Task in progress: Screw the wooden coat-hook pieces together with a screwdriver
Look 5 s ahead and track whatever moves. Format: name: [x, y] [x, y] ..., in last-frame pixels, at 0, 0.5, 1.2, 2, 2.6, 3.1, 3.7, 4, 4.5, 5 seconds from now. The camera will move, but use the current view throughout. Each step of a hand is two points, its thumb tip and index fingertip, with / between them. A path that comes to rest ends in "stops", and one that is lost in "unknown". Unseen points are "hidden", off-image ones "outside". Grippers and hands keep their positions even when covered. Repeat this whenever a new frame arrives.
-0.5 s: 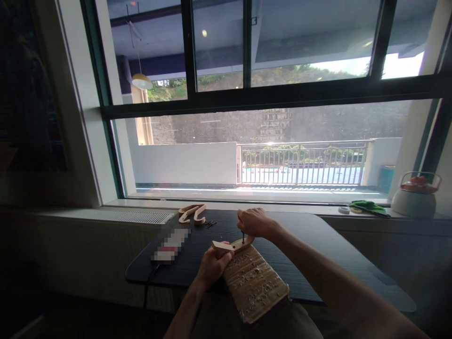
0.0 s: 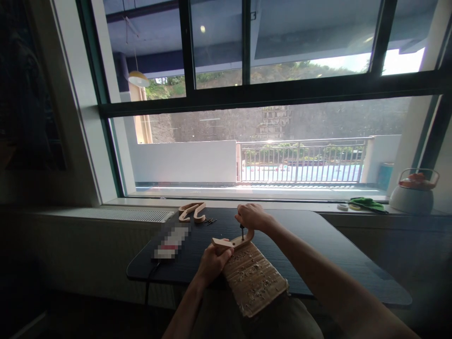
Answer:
brown board with wooden coat hook: [252, 275] [252, 275] [252, 255] [244, 224] [250, 232] [247, 225] [215, 214] [216, 216] [219, 216] [223, 215]
black-handled screwdriver: [242, 226] [242, 225] [263, 236] [267, 220] [258, 232] [256, 223] [248, 233] [247, 241] [246, 243] [243, 244]
right hand: [235, 216]/[240, 216] [236, 219]/[240, 218] [273, 234]/[268, 237] [273, 225]/[272, 221] [265, 234]/[261, 229] [261, 225]/[259, 221] [251, 237]/[250, 230] [249, 243]/[247, 239] [248, 246]/[246, 242] [247, 250]/[243, 246]

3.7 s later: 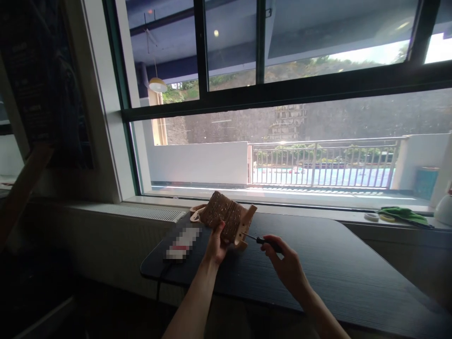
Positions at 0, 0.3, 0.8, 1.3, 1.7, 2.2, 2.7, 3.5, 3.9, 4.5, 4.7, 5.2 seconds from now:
brown board with wooden coat hook: [227, 218] [228, 220] [231, 220] [236, 219] [235, 219] [235, 218] [237, 218] stops
black-handled screwdriver: [263, 241] [261, 250] [260, 252] [257, 253] [257, 255] [258, 254] [257, 255] [257, 256] [258, 257] [259, 255] stops
left hand: [224, 222]/[227, 218] [225, 226]/[226, 221] [229, 228]/[230, 222] [239, 239]/[237, 233] [239, 240]/[237, 235] [240, 239]/[238, 234] [242, 236]/[242, 231] stops
right hand: [267, 246]/[265, 238] [263, 253]/[261, 248] [263, 255]/[260, 251] [261, 260]/[256, 254] [260, 260]/[258, 256] [261, 257]/[260, 256] [261, 259]/[261, 264] [262, 260]/[258, 262] [261, 259]/[259, 264] [262, 259]/[256, 257] stops

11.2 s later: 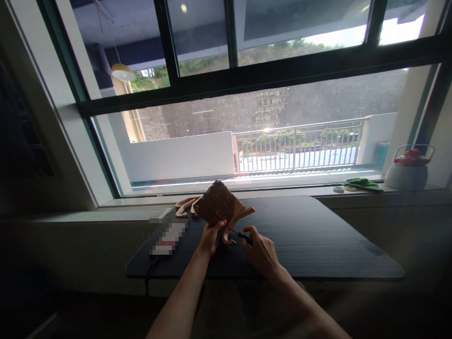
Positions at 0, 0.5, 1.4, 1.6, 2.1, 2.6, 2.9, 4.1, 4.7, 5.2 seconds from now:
brown board with wooden coat hook: [220, 205] [219, 205] [217, 204] [218, 204] [217, 203] [216, 202] [219, 202] [224, 198] [232, 185] [232, 188]
black-handled screwdriver: [244, 236] [242, 234] [238, 235] [241, 235] [238, 237] [240, 237] [240, 236] [246, 226] [248, 205] hidden
left hand: [226, 222]/[224, 217] [224, 221]/[222, 217] [224, 221]/[222, 216] [225, 221]/[222, 215] [226, 221]/[222, 215] [226, 220]/[223, 214] [227, 222]/[224, 216] [231, 214]/[228, 212] [238, 195]/[237, 195] [236, 191]/[234, 191]
right hand: [245, 238]/[245, 232] [245, 236]/[244, 234] [242, 240]/[239, 237] [244, 237]/[242, 235] [242, 241]/[238, 238] [242, 240]/[241, 237] [243, 239]/[240, 237] [243, 224]/[244, 223] [250, 208]/[248, 207] unknown

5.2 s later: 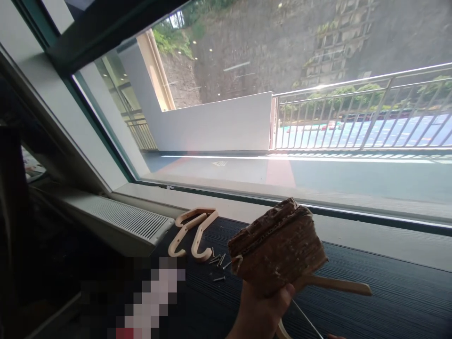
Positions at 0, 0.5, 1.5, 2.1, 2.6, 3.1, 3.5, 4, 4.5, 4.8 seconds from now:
brown board with wooden coat hook: [279, 251] [280, 255] [270, 265] [267, 267] [269, 270] [269, 273] [268, 275] [271, 269] [245, 272] [260, 290]
left hand: [295, 285]/[284, 260] [302, 307]/[297, 287] [290, 325]/[285, 297] [291, 328]/[284, 295] [291, 334]/[280, 298] outside/[282, 300] outside/[282, 303] [294, 337]/[281, 299] [266, 319]/[273, 297] [281, 329]/[300, 322]

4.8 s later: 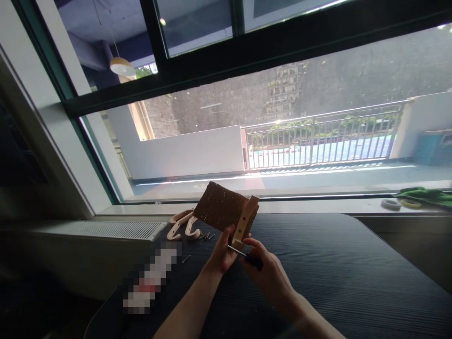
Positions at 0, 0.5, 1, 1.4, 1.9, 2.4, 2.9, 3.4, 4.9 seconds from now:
brown board with wooden coat hook: [225, 210] [230, 211] [239, 223] [237, 243] [234, 248] [244, 244] [244, 250] [243, 266] [255, 290]
black-handled screwdriver: [249, 258] [250, 253] [276, 233] [271, 239] [270, 240] [272, 239] [275, 233] [284, 233] [276, 239]
left hand: [234, 224]/[244, 225] [239, 227]/[245, 225] [232, 225]/[245, 232] [222, 244]/[231, 269] [186, 258]/[189, 256] [218, 234]/[220, 232] [221, 237]/[223, 238] [224, 244]/[227, 245] [243, 242]/[247, 246]
right hand: [245, 260]/[243, 244] [247, 256]/[244, 249] [270, 233]/[267, 228] [267, 240]/[264, 237] [267, 240]/[264, 240] [269, 239]/[266, 240] [273, 236]/[271, 236] [276, 232]/[274, 236] [273, 240]/[273, 243]

